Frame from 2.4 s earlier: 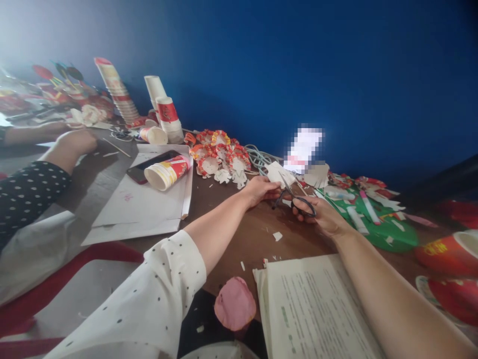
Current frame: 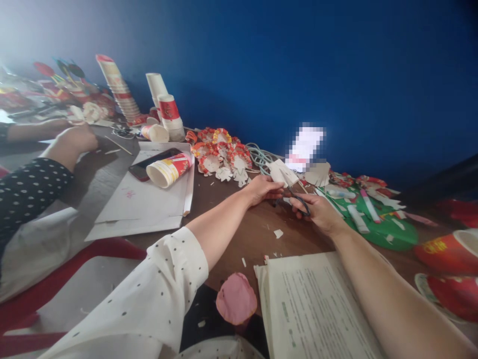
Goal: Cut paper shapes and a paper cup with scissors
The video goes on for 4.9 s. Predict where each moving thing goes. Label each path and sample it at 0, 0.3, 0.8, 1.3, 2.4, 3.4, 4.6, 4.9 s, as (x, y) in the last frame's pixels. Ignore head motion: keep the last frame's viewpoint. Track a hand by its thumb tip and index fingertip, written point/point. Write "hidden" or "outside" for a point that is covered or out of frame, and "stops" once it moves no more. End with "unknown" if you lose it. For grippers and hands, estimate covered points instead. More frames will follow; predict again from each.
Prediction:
right hand: (290, 198)/(285, 197) (291, 197)/(288, 203) (291, 198)/(290, 206) (291, 200)/(284, 198) (289, 199)/(283, 197) (292, 199)/(286, 197) stops

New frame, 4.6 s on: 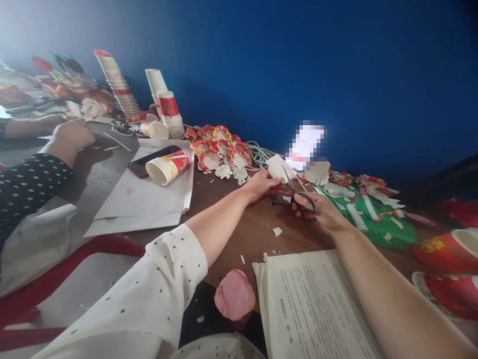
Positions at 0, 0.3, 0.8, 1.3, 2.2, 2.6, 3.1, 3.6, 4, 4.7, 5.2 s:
right hand: (293, 195)/(286, 196) (294, 195)/(287, 195) (290, 196)/(284, 196) (290, 196)/(293, 207) (290, 197)/(287, 200) (290, 197)/(289, 203) (290, 198)/(291, 206) stops

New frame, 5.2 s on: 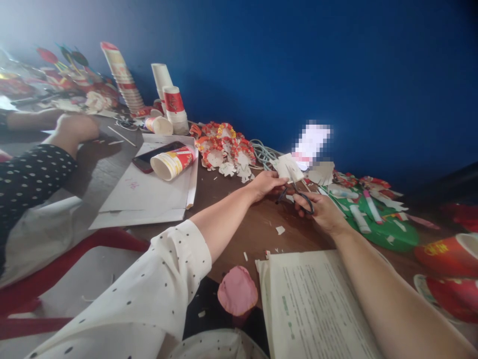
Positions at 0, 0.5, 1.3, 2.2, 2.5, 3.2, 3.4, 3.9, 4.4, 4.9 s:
black-handled scissors: (296, 192) (295, 192) (295, 193) (296, 189) (315, 190) (314, 188) (317, 188) (320, 184) stops
white paper cutout: (288, 168) (287, 167) (288, 167) (275, 157) (290, 165) (297, 175) (295, 173) (287, 167) (298, 175) (297, 176)
left hand: (293, 180)/(287, 181) (294, 179)/(287, 182) (293, 179)/(289, 181) (279, 167)/(275, 168) (292, 176)/(288, 177) (295, 181)/(291, 184) (292, 178)/(286, 185) (293, 175)/(289, 177) (302, 186)/(296, 186) (301, 187)/(296, 187)
right hand: (293, 195)/(295, 207) (292, 195)/(288, 199) (292, 194)/(295, 206) (289, 200)/(290, 196) (301, 185)/(306, 180) (299, 187)/(308, 182) (301, 185)/(307, 182) (302, 186)/(309, 180) stops

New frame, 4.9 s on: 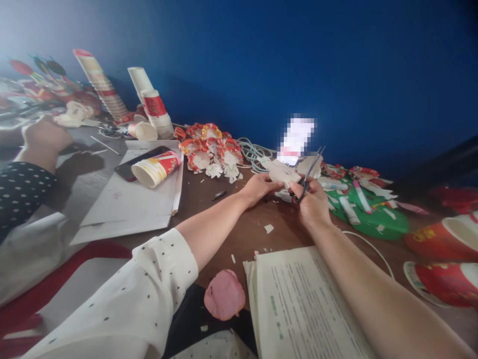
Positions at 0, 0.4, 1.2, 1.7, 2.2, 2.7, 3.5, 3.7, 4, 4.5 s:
black-handled scissors: (306, 181) (307, 182) (281, 189) stops
white paper cutout: (282, 173) (284, 175) (267, 154) (280, 163) stops
left hand: (287, 184)/(283, 184) (288, 188)/(285, 185) (271, 165)/(266, 169) (280, 175)/(275, 178) (283, 174)/(275, 176) stops
right hand: (290, 181)/(296, 176) (291, 181)/(297, 176) (272, 192)/(273, 189) (276, 190)/(273, 191) (280, 190)/(275, 191) (277, 190)/(275, 190) stops

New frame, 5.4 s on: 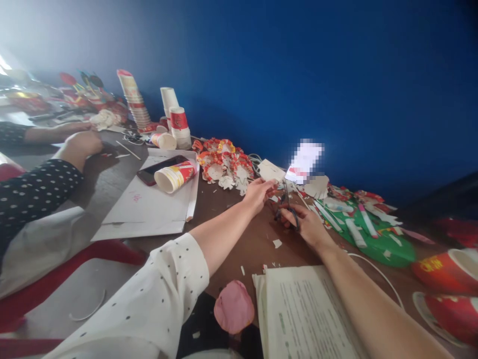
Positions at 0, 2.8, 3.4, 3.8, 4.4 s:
white paper cutout: (271, 171) hidden (275, 184) stops

